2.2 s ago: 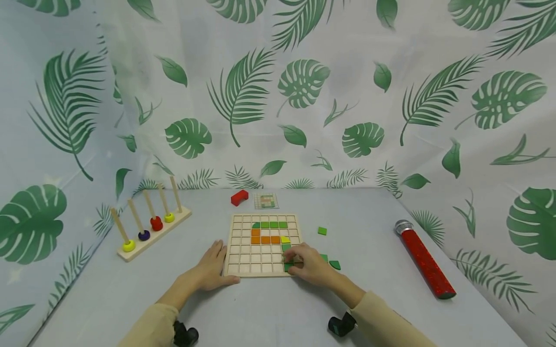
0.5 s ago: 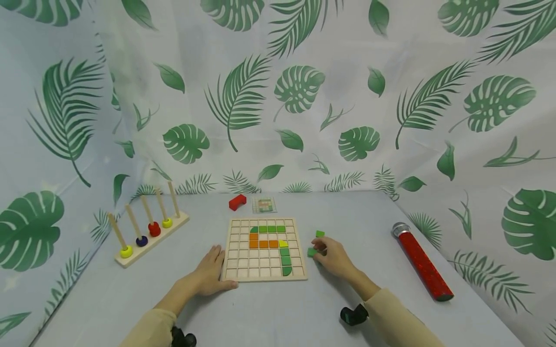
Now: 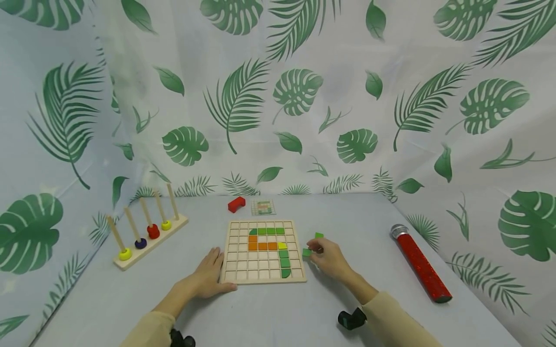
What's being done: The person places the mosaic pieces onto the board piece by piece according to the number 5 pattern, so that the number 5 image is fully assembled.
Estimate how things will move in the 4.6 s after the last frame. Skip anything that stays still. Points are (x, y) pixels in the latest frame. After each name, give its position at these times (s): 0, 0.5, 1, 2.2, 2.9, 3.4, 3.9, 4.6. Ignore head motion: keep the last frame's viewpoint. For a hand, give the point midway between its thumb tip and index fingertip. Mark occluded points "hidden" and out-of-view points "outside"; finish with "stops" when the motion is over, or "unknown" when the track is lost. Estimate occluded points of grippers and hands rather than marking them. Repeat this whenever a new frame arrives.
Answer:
green square tile: (307, 253) (289, 258) (275, 270) stops
green square tile: (320, 262) (320, 262) (320, 262) (320, 262) (321, 262) (321, 262) (320, 262) (310, 255)
right hand: (318, 249) (300, 255) (285, 266) (286, 266) (315, 257) (329, 258) (329, 257) (318, 251)

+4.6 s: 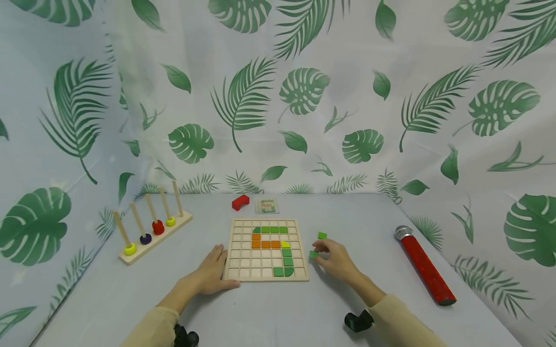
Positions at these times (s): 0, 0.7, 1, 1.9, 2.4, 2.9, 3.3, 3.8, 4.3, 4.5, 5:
green square tile: (314, 254) (289, 257) (278, 260) (267, 270) stops
green quarter-circle tile: (336, 269) (336, 269) (336, 269) (336, 269) (336, 269) (336, 269) (335, 268) (335, 268) (334, 261) (330, 258) (301, 255)
right hand: (322, 251) (298, 253) (286, 256) (275, 266) (280, 262) (307, 257) (328, 261) (341, 265) (342, 258) (338, 255) (309, 252)

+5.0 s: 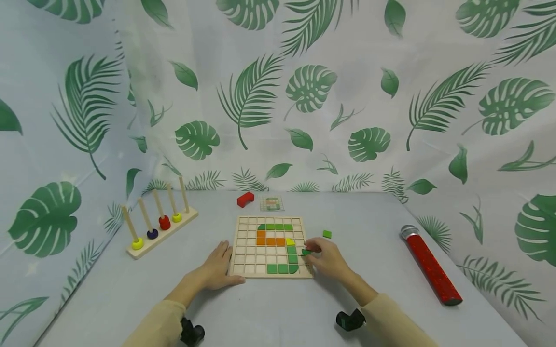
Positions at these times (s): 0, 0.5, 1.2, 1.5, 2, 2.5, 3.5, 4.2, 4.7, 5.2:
green quarter-circle tile: (306, 253) (278, 255) (261, 266) stops
light green square tile: (327, 234) (327, 234) (327, 234) (327, 234) (327, 234) (326, 234) (326, 233) (305, 231) (281, 242) hidden
right hand: (314, 250) (286, 253) (269, 263) (269, 262) (279, 250) (310, 230) (337, 230) (316, 228) (290, 238) unknown

